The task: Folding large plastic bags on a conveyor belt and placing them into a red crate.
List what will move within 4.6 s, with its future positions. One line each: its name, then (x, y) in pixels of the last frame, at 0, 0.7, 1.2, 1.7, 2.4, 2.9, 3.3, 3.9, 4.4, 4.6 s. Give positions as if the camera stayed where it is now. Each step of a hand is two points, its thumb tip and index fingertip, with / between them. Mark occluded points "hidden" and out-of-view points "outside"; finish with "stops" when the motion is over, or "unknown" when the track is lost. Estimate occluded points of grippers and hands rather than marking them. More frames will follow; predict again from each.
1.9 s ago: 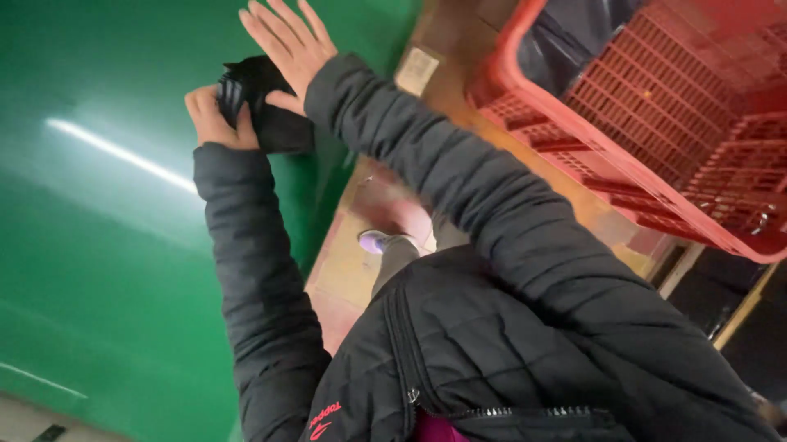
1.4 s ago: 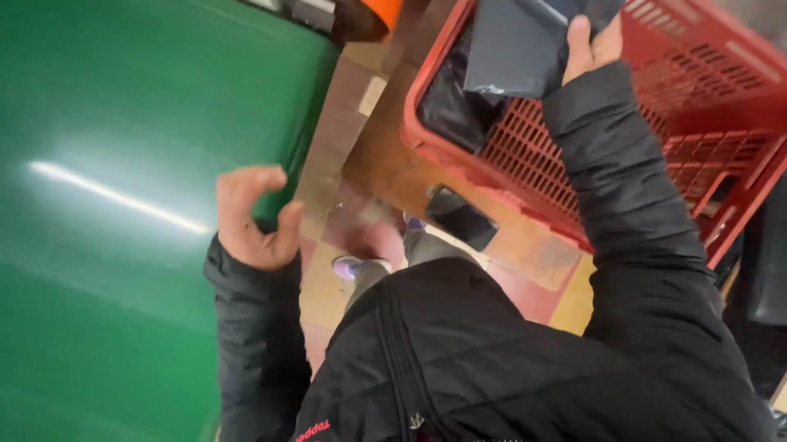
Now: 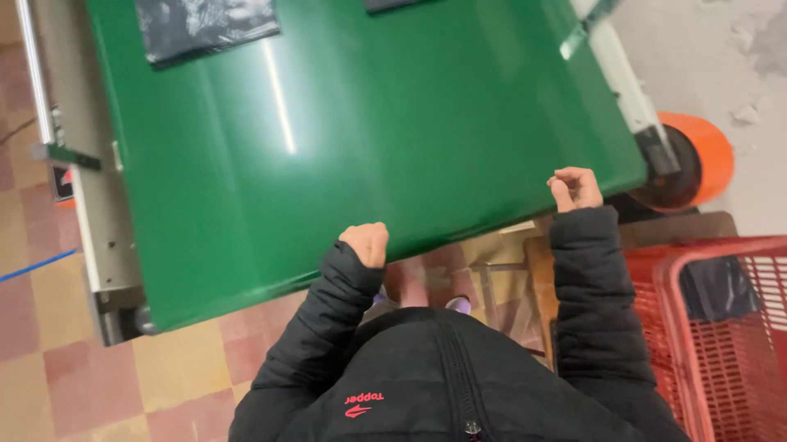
dark gray plastic bag: (396, 5) (453, 89) (455, 80) (454, 88) (445, 95) (442, 111) (444, 112) (456, 126) (460, 129) (459, 117)
left hand: (386, 231)/(380, 240) (440, 240)/(445, 205) (460, 219)/(454, 190) (400, 141)/(401, 139) (384, 55)/(368, 45) (342, 111)/(389, 105) (405, 163)/(393, 131) (441, 143)/(438, 152) (418, 137)/(398, 131) (358, 202)/(323, 172)
right hand: (560, 180)/(563, 174) (551, 166)/(590, 158) (558, 150)/(579, 139) (572, 126)/(552, 109) (470, 47)/(479, 23) (497, 106)/(491, 99) (499, 132)/(494, 125) (468, 163)/(459, 154) (488, 134)/(494, 132) (426, 165)/(428, 152)

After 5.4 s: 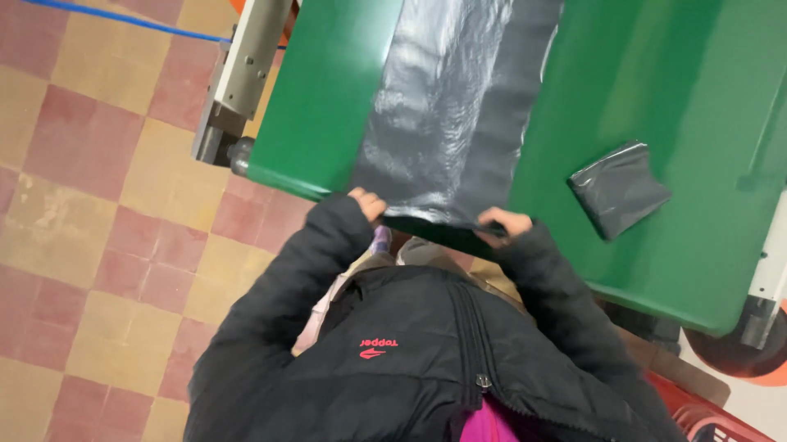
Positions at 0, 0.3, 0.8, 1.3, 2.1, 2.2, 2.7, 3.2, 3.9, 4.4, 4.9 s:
dark gray plastic bag: (619, 189) (619, 189) (619, 189) (619, 189) (619, 189) (619, 189) (619, 189) (619, 189) (599, 191) (626, 186) (637, 270)
glossy dark gray plastic bag: (453, 108) (482, 130) (462, 109) (469, 106) (464, 136) (463, 136) (472, 155) (473, 158) (578, 186) (571, 157) (591, 236)
left hand: (381, 218)/(383, 210) (418, 150)/(417, 140) (434, 4)/outside (476, 73)/(468, 53) (408, 151)/(406, 112) (403, 158)/(413, 134) (457, 130)/(450, 147) (482, 137)/(464, 124) (597, 165)/(585, 148) (614, 162)/(619, 148) (734, 350)/(772, 339)
right hand: (480, 233)/(482, 220) (543, 203)/(548, 193) (547, 43)/(558, 30) (537, 48)/(547, 33) (510, 171)/(508, 159) (495, 170)/(492, 153) (489, 188)/(486, 174) (493, 188)/(497, 184) (634, 206)/(663, 205) (646, 197)/(724, 181) unknown

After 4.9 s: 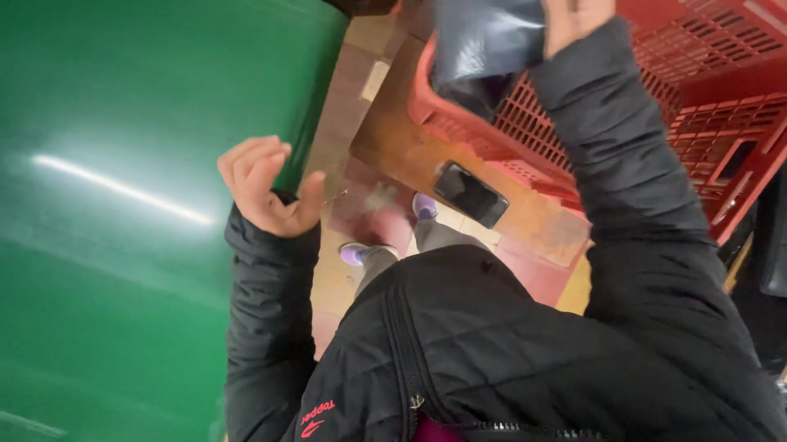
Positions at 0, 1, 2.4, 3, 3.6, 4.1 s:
dark gray plastic bag: (339, 106) (544, 68) hidden hidden hidden hidden
glossy dark gray plastic bag: (339, 104) (537, 71) hidden hidden hidden hidden
glossy dark gray plastic bag: hidden hidden (58, 330) (33, 348) (101, 289) (110, 243)
left hand: (320, 165)/(279, 156) (410, 177)/(401, 163) (237, 310)/(211, 306) (209, 321)/(200, 321) (157, 370)/(151, 362) (76, 266)/(65, 270)

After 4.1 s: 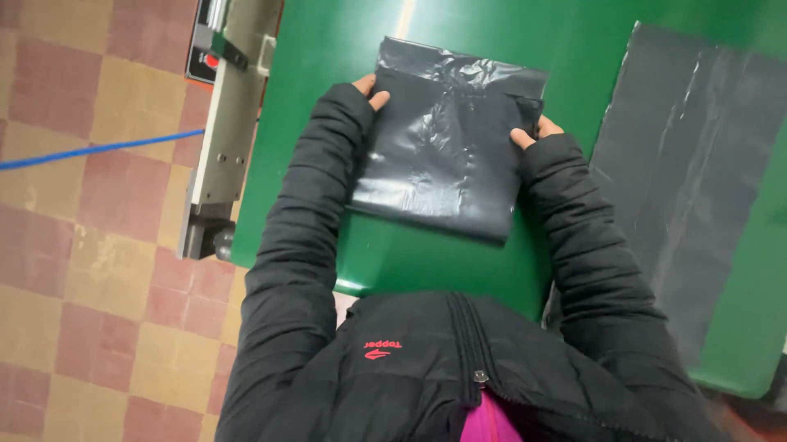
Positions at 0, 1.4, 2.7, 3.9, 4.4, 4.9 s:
glossy dark gray plastic bag: (445, 145) (436, 162) (438, 213) (423, 218) stops
dark gray plastic bag: (682, 184) (682, 184) (682, 184) (682, 184) (630, 218) (643, 239)
left hand: (386, 89)/(371, 69) (346, 90)/(395, 109) (423, 230)/(425, 225) (534, 334)/(549, 307) (574, 339)/(590, 304) (575, 329)/(582, 320)
right hand: (514, 128)/(519, 109) (486, 182)/(486, 182) (431, 265)/(417, 254) (675, 314)/(710, 328) (674, 310)/(709, 320) (749, 339)/(770, 325)

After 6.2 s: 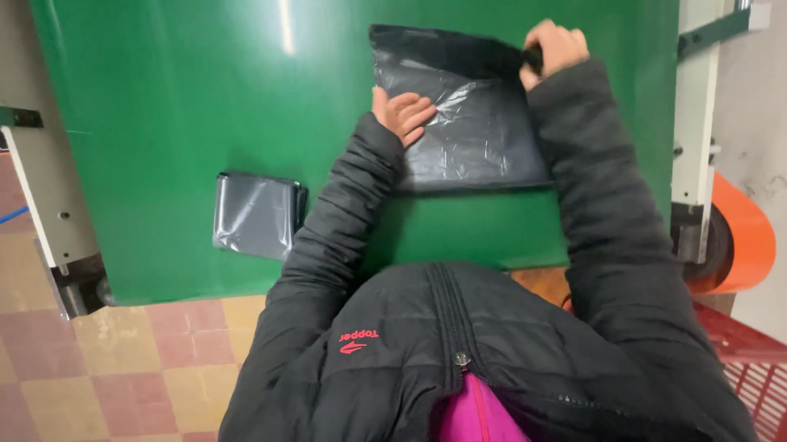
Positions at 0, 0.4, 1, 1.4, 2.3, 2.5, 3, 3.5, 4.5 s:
glossy dark gray plastic bag: (257, 215) (257, 215) (257, 215) (257, 215) (301, 243) (310, 268) (372, 205) (370, 191) (387, 241)
dark gray plastic bag: (465, 113) (466, 164) (506, 197) (512, 186) (535, 310) (486, 337) (464, 183) (374, 191) (391, 256)
left hand: (382, 85)/(420, 95) (361, 129)/(383, 119) (462, 206)/(461, 210) (433, 160)/(418, 139) (258, 253)/(254, 245) (263, 274)/(260, 263) (330, 204)/(323, 188) (320, 153)/(337, 152) (361, 239)/(372, 212)
right hand: (528, 71)/(532, 56) (518, 193)/(510, 182) (462, 241)/(451, 225) (532, 193)/(521, 186) (568, 305)/(588, 288) (552, 322)/(574, 300) (494, 202)/(521, 159) (411, 194)/(412, 171) (399, 259)/(394, 218)

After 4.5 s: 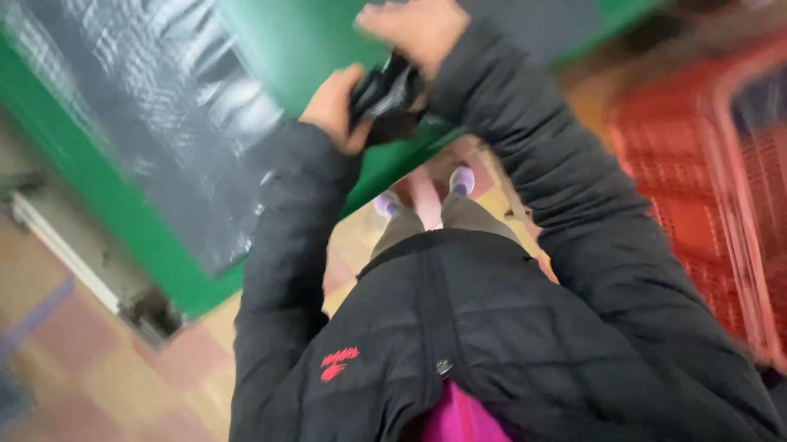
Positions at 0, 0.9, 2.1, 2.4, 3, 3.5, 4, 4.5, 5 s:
glossy dark gray plastic bag: (387, 98) (732, 95) hidden hidden hidden hidden hidden hidden hidden
dark gray plastic bag: (393, 91) (741, 90) hidden hidden hidden hidden hidden hidden hidden
dark gray plastic bag: (541, 25) (541, 25) outside outside outside outside outside outside (445, 2)
left hand: (363, 115)/(356, 71) (553, 139)/(551, 126) (470, 112)/(452, 77) (446, 116)/(443, 105) outside outside (299, 47)/(350, 20) (390, 98)/(378, 67) (426, 29)/(438, 49)
right hand: (402, 88)/(371, 38) (745, 114)/(747, 111) outside outside outside outside outside (502, 34)/(490, 16) (479, 54)/(460, 49)

